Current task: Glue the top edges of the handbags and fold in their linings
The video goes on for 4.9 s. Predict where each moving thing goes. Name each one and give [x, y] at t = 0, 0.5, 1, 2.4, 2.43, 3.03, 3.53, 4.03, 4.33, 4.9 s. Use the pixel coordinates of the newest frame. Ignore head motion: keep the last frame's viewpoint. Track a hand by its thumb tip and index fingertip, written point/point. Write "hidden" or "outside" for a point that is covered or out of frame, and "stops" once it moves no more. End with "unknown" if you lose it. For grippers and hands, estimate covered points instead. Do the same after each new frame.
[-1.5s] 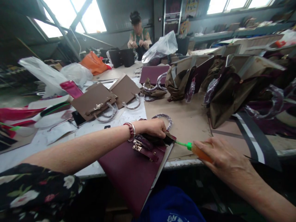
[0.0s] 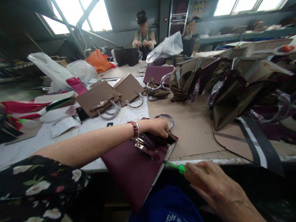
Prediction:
burgundy handbag with olive lining: [139, 162] [139, 162] [139, 161] [146, 129] [147, 129] [149, 131] [151, 135] [140, 139] [135, 144] [127, 153]
glue bottle with green nozzle: [193, 175] [190, 185] [185, 195] [189, 169] [190, 168] [192, 161] [192, 169] [190, 172] [187, 182] [187, 176]
left hand: [165, 137]/[166, 140] [164, 137]/[163, 139] [163, 136]/[163, 139] [160, 106]/[158, 109] [160, 106]/[158, 109] [163, 112]/[159, 116] [159, 121]/[156, 126] [149, 141]/[144, 144] [141, 153]/[136, 155] [132, 172]/[123, 174]
right hand: [198, 177]/[188, 164] [194, 189]/[184, 173] [189, 204]/[179, 185] [189, 176]/[185, 160] [189, 175]/[185, 159] [192, 167]/[188, 153] [193, 175]/[188, 159] [190, 180]/[184, 163] [188, 188]/[182, 171] [186, 183]/[182, 166]

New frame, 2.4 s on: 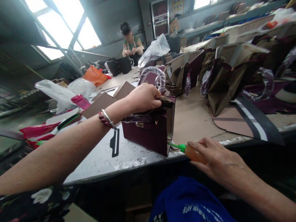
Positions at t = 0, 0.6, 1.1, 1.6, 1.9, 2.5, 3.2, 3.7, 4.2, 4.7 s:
burgundy handbag with olive lining: [149, 125] [151, 126] [153, 128] [144, 132] [140, 136] [136, 144] [135, 145] [136, 143] [136, 140] [133, 138]
glue bottle with green nozzle: [194, 153] [196, 147] [197, 153] [196, 157] [195, 167] [194, 161] [196, 164] [196, 160] [196, 152] [196, 144]
left hand: [156, 103]/[155, 107] [159, 108]/[157, 112] [157, 116]/[156, 121] [151, 132]/[148, 136] [147, 142]/[143, 145] [142, 157]/[136, 161] [141, 157]/[135, 163] [141, 155]/[136, 160] [143, 151]/[138, 156] [142, 137]/[139, 143]
right hand: [195, 159]/[189, 145] [197, 152]/[191, 140] [199, 159]/[192, 145] [197, 164]/[189, 150] [197, 171]/[189, 157] [195, 168]/[188, 153] [189, 162]/[188, 151] [190, 158]/[188, 149] [193, 156]/[192, 142] [195, 146]/[189, 134]

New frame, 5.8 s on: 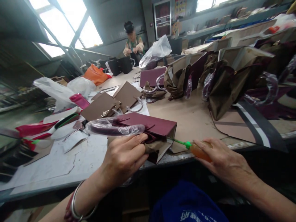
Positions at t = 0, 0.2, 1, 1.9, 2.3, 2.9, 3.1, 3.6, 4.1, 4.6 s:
burgundy handbag with olive lining: [144, 133] [145, 134] [144, 136] [143, 138] stops
glue bottle with green nozzle: [200, 150] [196, 150] [196, 152] [194, 154] [194, 153] [194, 160] [194, 164] [192, 175] [194, 166] [195, 167]
left hand: [147, 148]/[142, 154] [146, 152]/[141, 159] [143, 161]/[141, 166] [141, 164]/[139, 170] [141, 163]/[139, 169] [140, 164]/[140, 167] [141, 165]/[140, 167] [142, 165]/[139, 169] [141, 167]/[138, 170] [140, 168]/[137, 170]
right hand: [200, 154]/[195, 142] [197, 154]/[191, 143] [195, 156]/[190, 145] [194, 158]/[189, 146] [193, 157]/[188, 147] [192, 165]/[186, 152] [191, 169]/[186, 154] [190, 182]/[181, 163] [192, 173]/[185, 157] [193, 176]/[186, 159]

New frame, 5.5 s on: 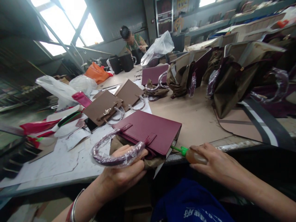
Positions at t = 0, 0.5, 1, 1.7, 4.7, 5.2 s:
glue bottle with green nozzle: [196, 156] [197, 166] [195, 176] [190, 193] hidden outside
right hand: [194, 161]/[189, 149] [195, 171]/[188, 156] [192, 182]/[185, 162] [187, 201]/[179, 177] unknown

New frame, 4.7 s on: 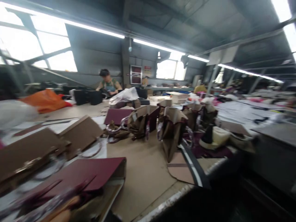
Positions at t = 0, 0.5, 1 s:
glue bottle with green nozzle: hidden [238, 186] [172, 170]

